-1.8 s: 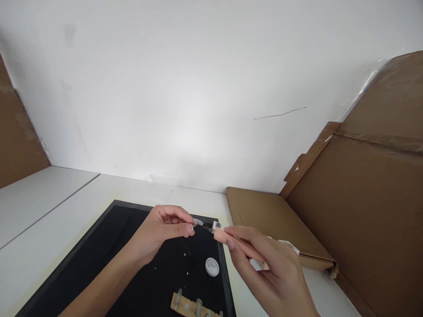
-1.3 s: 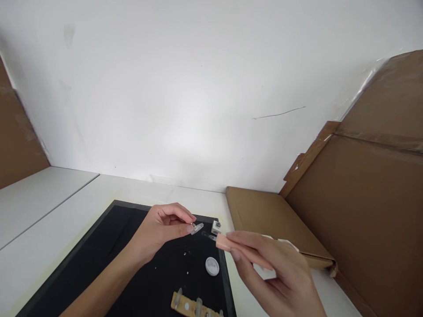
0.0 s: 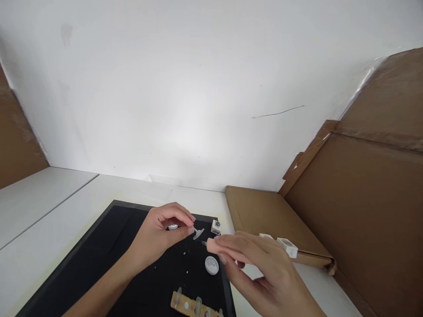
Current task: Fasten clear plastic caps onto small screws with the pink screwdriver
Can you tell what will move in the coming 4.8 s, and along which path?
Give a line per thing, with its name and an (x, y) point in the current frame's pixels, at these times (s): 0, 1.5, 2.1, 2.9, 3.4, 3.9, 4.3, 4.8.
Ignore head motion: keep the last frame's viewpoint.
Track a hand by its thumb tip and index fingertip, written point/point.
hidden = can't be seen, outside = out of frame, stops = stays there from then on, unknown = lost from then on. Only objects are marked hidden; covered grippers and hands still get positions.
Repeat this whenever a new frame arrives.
pink-handled brush tool: (228, 252) (235, 240) (237, 238) (231, 252) (231, 246) (232, 246) (232, 246) (230, 251)
right hand: (227, 247)/(209, 245) (231, 239)/(217, 231) (235, 240)/(221, 231) (229, 252)/(214, 248) (232, 247)/(215, 240) (230, 246)/(213, 240) (232, 246)/(214, 237) (228, 249)/(214, 244)

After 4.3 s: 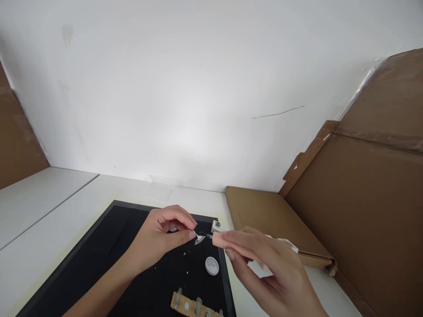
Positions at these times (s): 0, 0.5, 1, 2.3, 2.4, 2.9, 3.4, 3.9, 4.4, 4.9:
clear nail tip on metal stand: (200, 239) (200, 237) (199, 233) (198, 229) (199, 228) (198, 227) (198, 229) (198, 231) (198, 234) (199, 235)
right hand: (233, 246)/(216, 237) (230, 250)/(216, 244) (232, 246)/(217, 239) (236, 245)/(219, 237) (235, 245)/(219, 236) (236, 245)/(218, 236) (239, 243)/(222, 233) (240, 241)/(223, 230) (239, 242)/(222, 230) (233, 245)/(218, 234)

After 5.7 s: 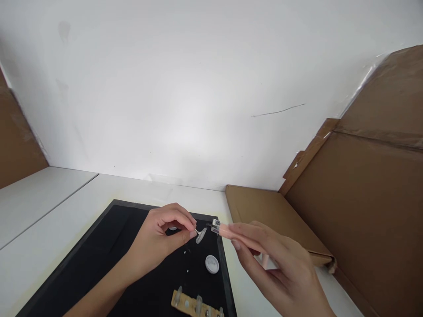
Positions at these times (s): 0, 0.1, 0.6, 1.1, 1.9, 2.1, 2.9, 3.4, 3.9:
pink-handled brush tool: (240, 239) (241, 239) (236, 241) (242, 237) (234, 241) (236, 241) (238, 241) (265, 242) (285, 239)
clear nail tip on metal stand: (201, 235) (200, 234) (201, 232) (197, 225) (199, 220) (197, 219) (195, 218) (180, 207) (207, 273)
left hand: (194, 229)/(197, 234) (192, 228)/(196, 233) (192, 224)/(197, 231) (192, 222)/(193, 224) (201, 225)/(202, 224) (197, 222)/(198, 222) (192, 219)/(192, 218) (185, 214)/(182, 205) (208, 280)/(209, 272)
right hand: (239, 238)/(225, 230) (240, 239)/(225, 230) (235, 240)/(220, 234) (241, 236)/(226, 227) (232, 239)/(216, 229) (234, 237)/(219, 228) (238, 238)/(222, 231) (258, 239)/(250, 231) (279, 234)/(266, 232)

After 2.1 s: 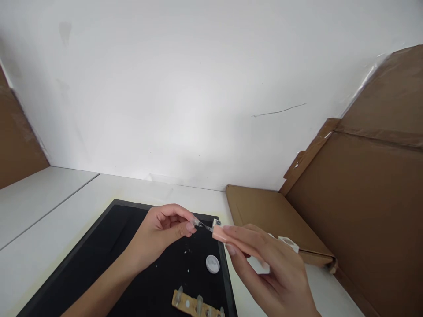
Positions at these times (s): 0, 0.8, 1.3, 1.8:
pink-handled brush tool: (234, 242) (236, 242) (263, 244) (283, 240)
clear nail tip on metal stand: (196, 220) (194, 219) (179, 208) (206, 273)
left hand: (196, 223)/(197, 223) (191, 220)/(191, 219) (184, 215)/(181, 206) (207, 280)/(208, 273)
right hand: (232, 238)/(217, 229) (237, 239)/(220, 233) (256, 240)/(247, 233) (277, 236)/(264, 233)

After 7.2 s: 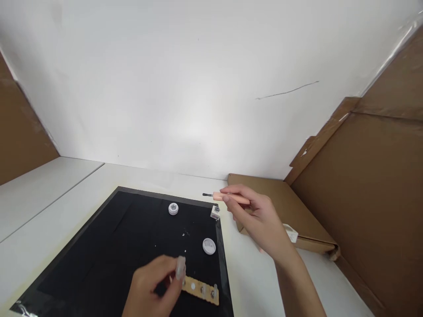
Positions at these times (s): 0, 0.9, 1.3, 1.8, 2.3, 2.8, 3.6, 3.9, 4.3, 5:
pink-handled brush tool: (228, 198) (252, 197) (223, 190) (217, 187) (213, 185) (215, 185) (221, 196) (215, 195) (216, 194) (219, 190)
clear nail tip on metal stand: (180, 268) (203, 198) (192, 191) (192, 188) (194, 184) (194, 185) (191, 186) (193, 187) (196, 187) (197, 188)
left hand: (180, 260)/(187, 263) (205, 204)/(209, 210) (191, 192)/(195, 197) (186, 190)/(192, 195) (185, 184)/(195, 188) (185, 184)/(195, 188) (185, 182)/(193, 185) (183, 182)/(195, 183) (182, 186)/(195, 185) (185, 189)/(196, 189)
right hand: (225, 194)/(219, 199) (254, 208)/(246, 204) (226, 198)/(215, 195) (221, 194)/(202, 189) (216, 190)/(199, 185) (218, 190)/(200, 186) (221, 198)/(205, 190) (214, 195)/(200, 190) (214, 193)/(202, 188) (217, 191)/(206, 182)

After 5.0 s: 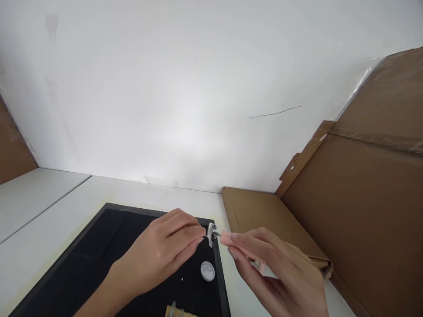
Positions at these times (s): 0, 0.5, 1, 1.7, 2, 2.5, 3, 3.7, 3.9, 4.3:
pink-handled brush tool: (239, 246) (238, 242) (239, 253) (236, 244) (237, 249) (239, 257) (244, 247) (240, 254) (241, 253) (253, 251)
clear nail tip on metal stand: (210, 235) (210, 236) (207, 231) (210, 235) (209, 232) (208, 228) (212, 239) (204, 235) (203, 235) (201, 230)
left hand: (196, 235)/(208, 236) (198, 238)/(208, 238) (193, 232)/(203, 232) (198, 237)/(208, 237) (196, 230)/(206, 231) (195, 228)/(204, 228) (197, 237)/(212, 239) (202, 229)/(209, 238) (202, 230)/(207, 241) (199, 228)/(204, 236)
right hand: (235, 243)/(224, 236) (234, 241)/(221, 230) (235, 249)/(225, 248) (232, 241)/(221, 232) (233, 245)/(221, 236) (234, 250)/(224, 249) (241, 245)/(231, 239) (243, 254)/(218, 248) (246, 253)/(222, 248) (251, 255)/(231, 250)

